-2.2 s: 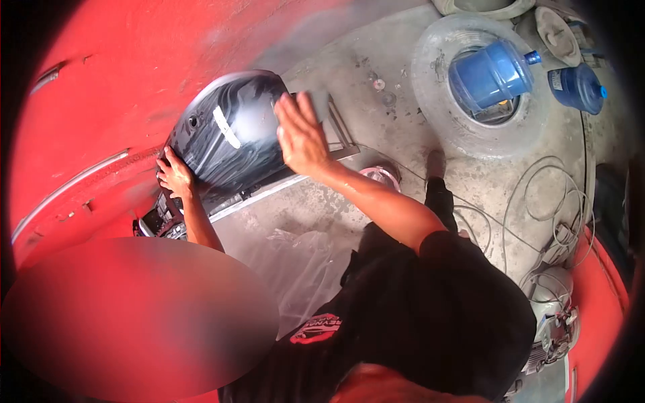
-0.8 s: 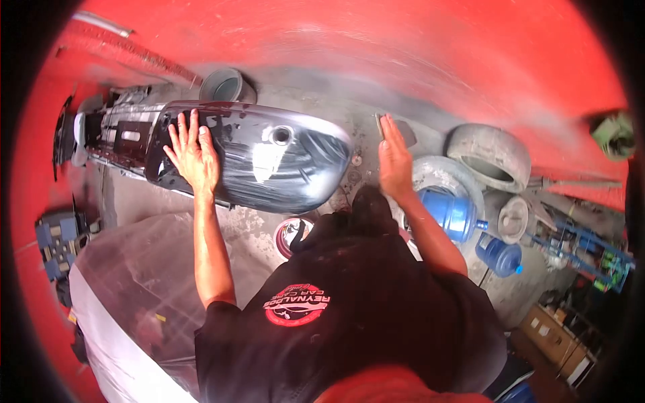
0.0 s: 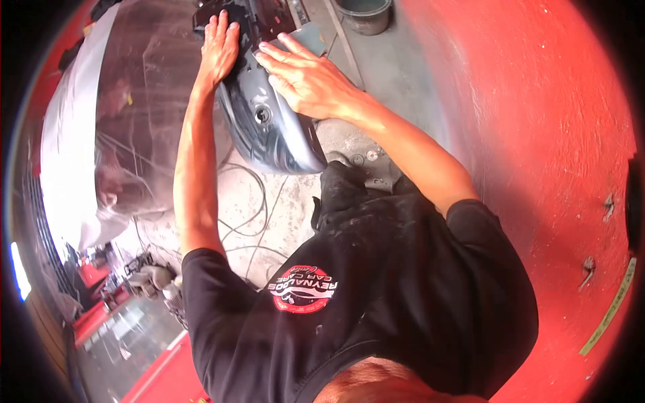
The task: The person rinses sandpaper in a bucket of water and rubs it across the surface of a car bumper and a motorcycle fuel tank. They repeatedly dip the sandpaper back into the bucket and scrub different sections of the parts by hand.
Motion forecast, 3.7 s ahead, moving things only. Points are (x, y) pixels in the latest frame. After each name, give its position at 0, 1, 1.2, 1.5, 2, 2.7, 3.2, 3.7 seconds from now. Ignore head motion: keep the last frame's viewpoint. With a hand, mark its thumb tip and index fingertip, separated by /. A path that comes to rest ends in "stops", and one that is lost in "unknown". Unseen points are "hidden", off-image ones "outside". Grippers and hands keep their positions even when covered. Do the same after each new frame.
gray sandpaper with yellow backing: (302, 43) (320, 113) (321, 121) (322, 135) (317, 122) (340, 146) (315, 114) (321, 148)
left hand: (233, 26)/(226, 8) (239, 30)/(236, 18) unknown
right hand: (278, 73)/(266, 50) (301, 149)/(284, 132) (266, 83)/(258, 56) (294, 151)/(281, 127) (302, 150)/(292, 122) (324, 177)/(317, 157) (309, 152)/(288, 136) (316, 178)/(298, 173)

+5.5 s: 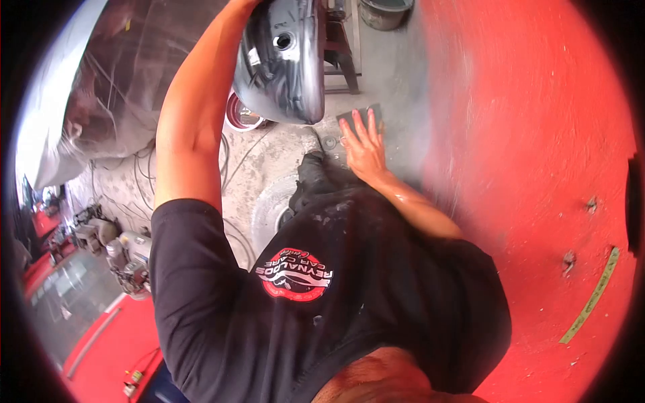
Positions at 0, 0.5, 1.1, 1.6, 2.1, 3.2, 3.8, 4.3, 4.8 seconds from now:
gray sandpaper with yellow backing: hidden (338, 99) (342, 35) (339, 32) outside (273, 152) (257, 115) (262, 115) (248, 95)

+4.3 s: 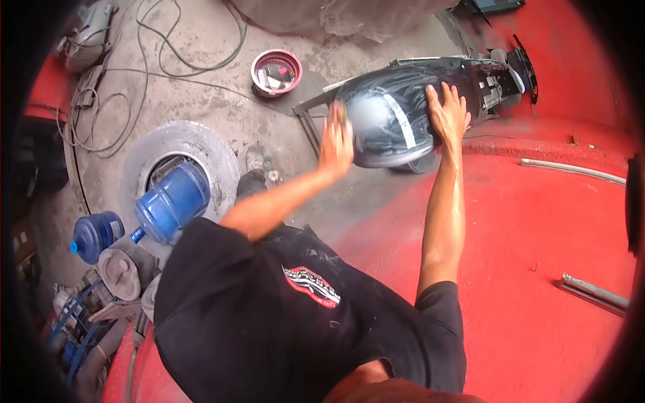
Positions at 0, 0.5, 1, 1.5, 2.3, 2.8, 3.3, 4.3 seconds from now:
gray sandpaper with yellow backing: (341, 115) (381, 110) (371, 127) (357, 135) (351, 136) (346, 134) hidden hidden
left hand: (348, 122)/(341, 104) (382, 136)/(391, 110) (371, 140)/(373, 112) (362, 144)/(358, 115) (356, 144)/(352, 121) (348, 139)/(347, 114) (386, 104)/(388, 84) (306, 118)/(318, 96)

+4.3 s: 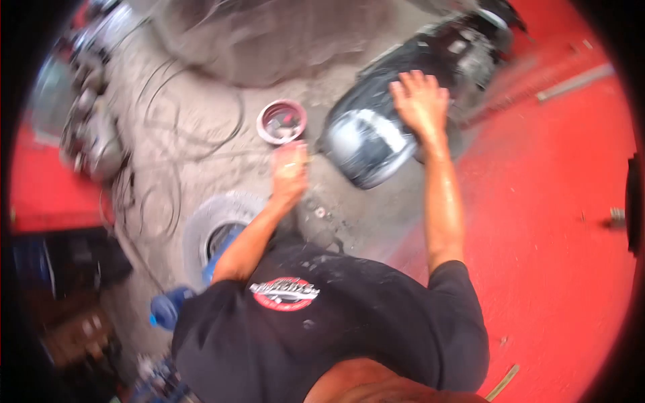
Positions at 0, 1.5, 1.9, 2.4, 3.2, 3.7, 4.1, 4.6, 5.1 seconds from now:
gray sandpaper with yellow backing: hidden (253, 110) (275, 121) (271, 126) (267, 142) (284, 127) (288, 122) (287, 104) (306, 104)
left hand: (301, 164)/(301, 143) (257, 99)/(255, 100) (271, 121)/(270, 124) (273, 127)/(272, 123) (272, 133)/(270, 137) (270, 130)/(273, 130) (281, 113)/(279, 120) (287, 101)/(288, 104) (294, 70)/(304, 68)
right hand: (396, 84)/(408, 72) (279, 107)/(283, 114) (289, 122)/(291, 126) (278, 134)/(281, 141) (283, 147)/(284, 149) (293, 117)/(291, 120) (290, 120)/(289, 121) (288, 100)/(290, 104) (285, 144)/(293, 149)

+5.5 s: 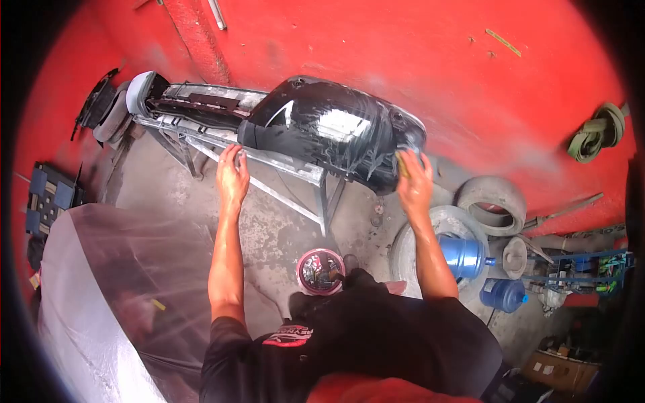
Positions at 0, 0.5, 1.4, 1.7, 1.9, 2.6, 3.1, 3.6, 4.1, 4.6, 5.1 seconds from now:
gray sandpaper with yellow backing: (405, 160) (328, 103) (306, 117) (404, 139) (407, 158) (356, 186) (358, 142) (368, 130) (378, 119) (387, 109) (363, 110)
left hand: (243, 153)/(238, 144) (243, 98)/(242, 93) (247, 103)/(249, 94) (299, 87)/(310, 70) (325, 94)/(343, 83) (309, 112)/(339, 95) (316, 103)/(338, 98) (320, 102)/(342, 92) (324, 96)/(343, 82) (318, 71)/(334, 61) (315, 68)/(338, 69)
right hand: (405, 169)/(404, 151) (319, 113)/(321, 99) (295, 117)/(305, 103) (396, 138)/(414, 137) (387, 139)/(403, 137) (354, 158)/(373, 169) (347, 133)/(362, 126) (410, 138)/(422, 134) (405, 122)/(410, 122) (351, 103)/(356, 101) (332, 102)/(338, 98)

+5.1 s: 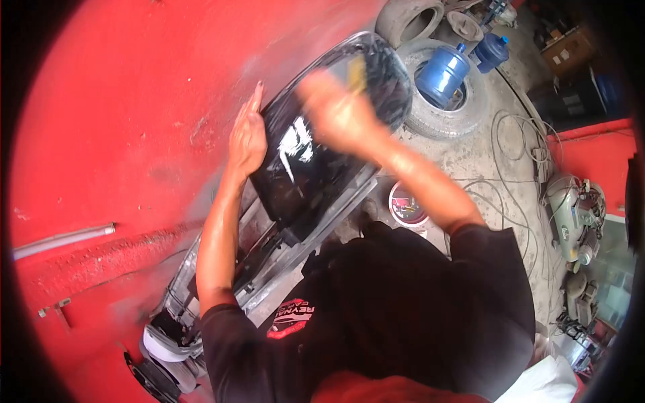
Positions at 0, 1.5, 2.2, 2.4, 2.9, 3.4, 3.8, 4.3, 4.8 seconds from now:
gray sandpaper with yellow backing: (347, 77) (253, 158) (325, 243) (345, 218) (355, 210) (340, 201) (332, 238) (322, 205) (337, 214)
left hand: (256, 108)/(260, 82) (272, 101)/(284, 85) (320, 117)/(277, 87) (317, 111)/(277, 83) (317, 110)/(277, 85) (309, 105)/(277, 83) stops
right hand: (312, 108)/(308, 99) (246, 187)/(233, 169) (300, 251)/(308, 234) (306, 227)/(329, 202) (320, 205)/(344, 182) (316, 209)/(334, 176) (299, 249)/(313, 223) (283, 244)/(290, 217) (313, 215)/(330, 187)

